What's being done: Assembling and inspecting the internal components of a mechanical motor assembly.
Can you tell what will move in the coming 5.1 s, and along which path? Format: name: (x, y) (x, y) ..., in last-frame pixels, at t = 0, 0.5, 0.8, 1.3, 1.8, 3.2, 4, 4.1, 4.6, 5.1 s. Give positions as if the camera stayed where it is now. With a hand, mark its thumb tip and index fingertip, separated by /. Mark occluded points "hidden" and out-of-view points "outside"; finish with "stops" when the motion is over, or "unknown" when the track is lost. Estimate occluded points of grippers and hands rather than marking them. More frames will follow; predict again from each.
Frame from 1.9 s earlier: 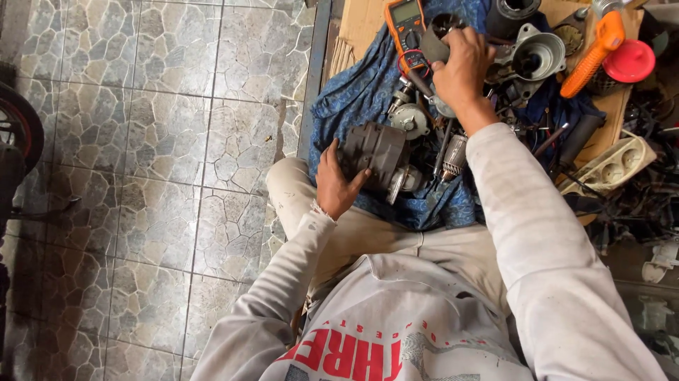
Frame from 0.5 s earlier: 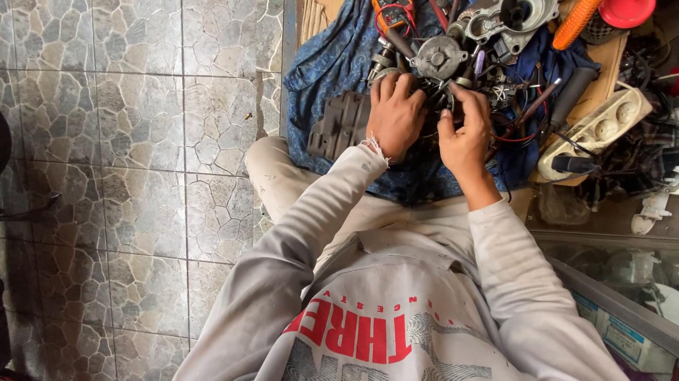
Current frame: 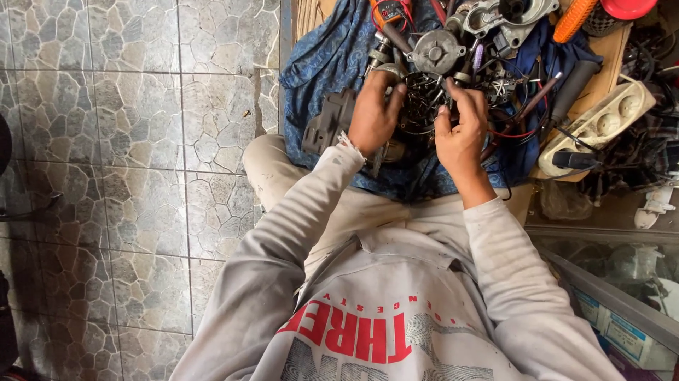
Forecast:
long thin metal bolt: hidden (381, 45) (374, 45) (363, 45) stops
left hand: (403, 86)/(399, 82) (376, 64)/(371, 50) (384, 66)/(379, 51) (416, 95)/(416, 80) (412, 84)/(408, 78) (380, 67)/(370, 61) (409, 94)/(407, 90) (410, 93)/(406, 89) (414, 74)/(405, 71) (368, 69)/(350, 64)

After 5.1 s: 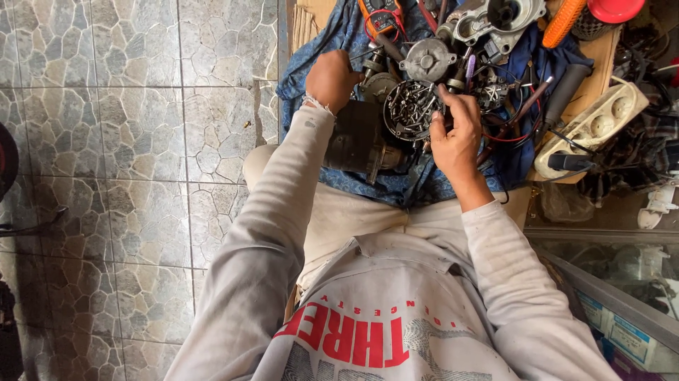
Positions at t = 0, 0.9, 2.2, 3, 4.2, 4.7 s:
left hand: (363, 78)/(345, 74) (401, 110)/(401, 110) (363, 84)/(356, 83) (396, 111)/(403, 105) (389, 105)/(392, 100) (367, 72)/(370, 72)

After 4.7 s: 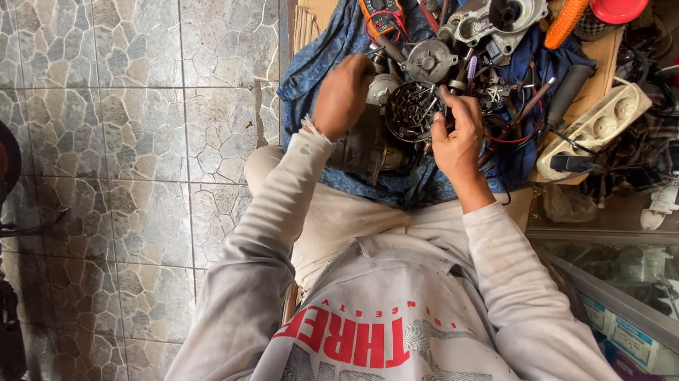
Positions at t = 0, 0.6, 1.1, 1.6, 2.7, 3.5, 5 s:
left hand: (368, 73)/(371, 73) (401, 95)/(409, 88) (397, 88)/(408, 80) (397, 103)/(404, 106) (359, 84)/(358, 73) (398, 109)/(397, 103) (367, 86)/(365, 81)

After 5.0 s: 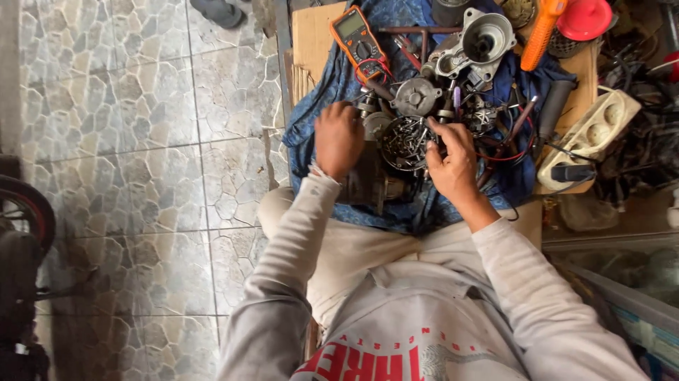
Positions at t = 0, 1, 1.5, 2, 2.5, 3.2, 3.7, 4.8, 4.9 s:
left hand: (360, 124)/(357, 120) (404, 135)/(403, 135) (399, 134)/(398, 127) (386, 132)/(380, 122) (388, 131)/(385, 129) (388, 141)/(387, 141) (354, 121)/(353, 118) (410, 145)/(407, 118) (413, 158)/(404, 125)
right hand: (432, 141)/(429, 118) (430, 140)/(426, 119) (429, 140)/(426, 118) (429, 141)/(425, 119) (430, 141)/(426, 119) (430, 141)/(426, 118) (430, 142)/(427, 120) (422, 126)/(422, 118) (421, 125)/(424, 123)

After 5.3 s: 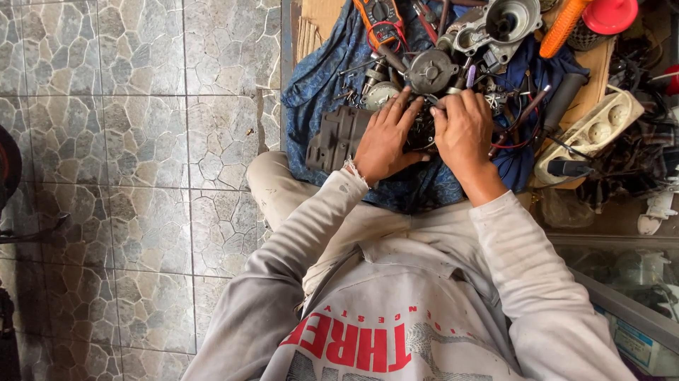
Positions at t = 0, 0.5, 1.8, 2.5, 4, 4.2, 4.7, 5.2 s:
left hand: (426, 161)/(421, 98) (428, 158)/(413, 90) (393, 127)/(393, 102) (404, 151)/(400, 131) (373, 106)/(368, 94) (387, 127)/(390, 111) (385, 108)/(386, 104) (396, 126)/(398, 114)
right hand: (432, 108)/(443, 105) (425, 115)/(436, 116) (409, 140)/(413, 138) (413, 137)/(415, 135) (407, 141)/(414, 135) (410, 135)/(415, 130) (418, 112)/(414, 103) (413, 121)/(411, 105)

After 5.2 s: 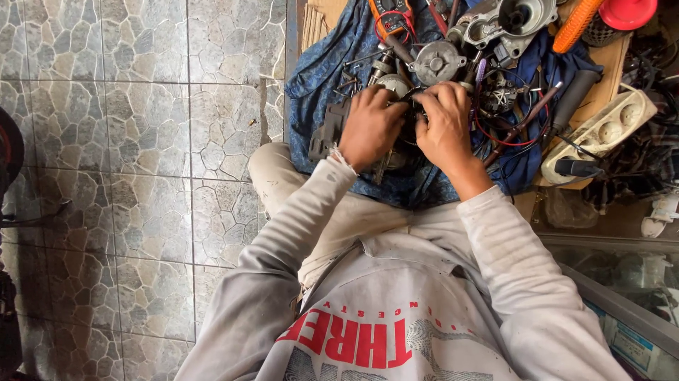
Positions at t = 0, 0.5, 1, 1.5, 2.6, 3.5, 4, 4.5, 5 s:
left hand: (401, 121)/(404, 108) (401, 114)/(398, 113) (397, 115)/(398, 112) (397, 116)/(396, 113) (358, 78)/(348, 78) (364, 82)/(358, 82) (382, 85)/(378, 74) (407, 109)/(403, 102) (385, 103)/(376, 90)
right hand: (419, 116)/(417, 99) (429, 108)/(428, 102) (421, 100)/(429, 98) (419, 106)/(424, 100) (432, 99)/(432, 96) (434, 104)/(428, 100) (419, 101)/(428, 93) (417, 96)/(417, 91) (423, 111)/(426, 107)

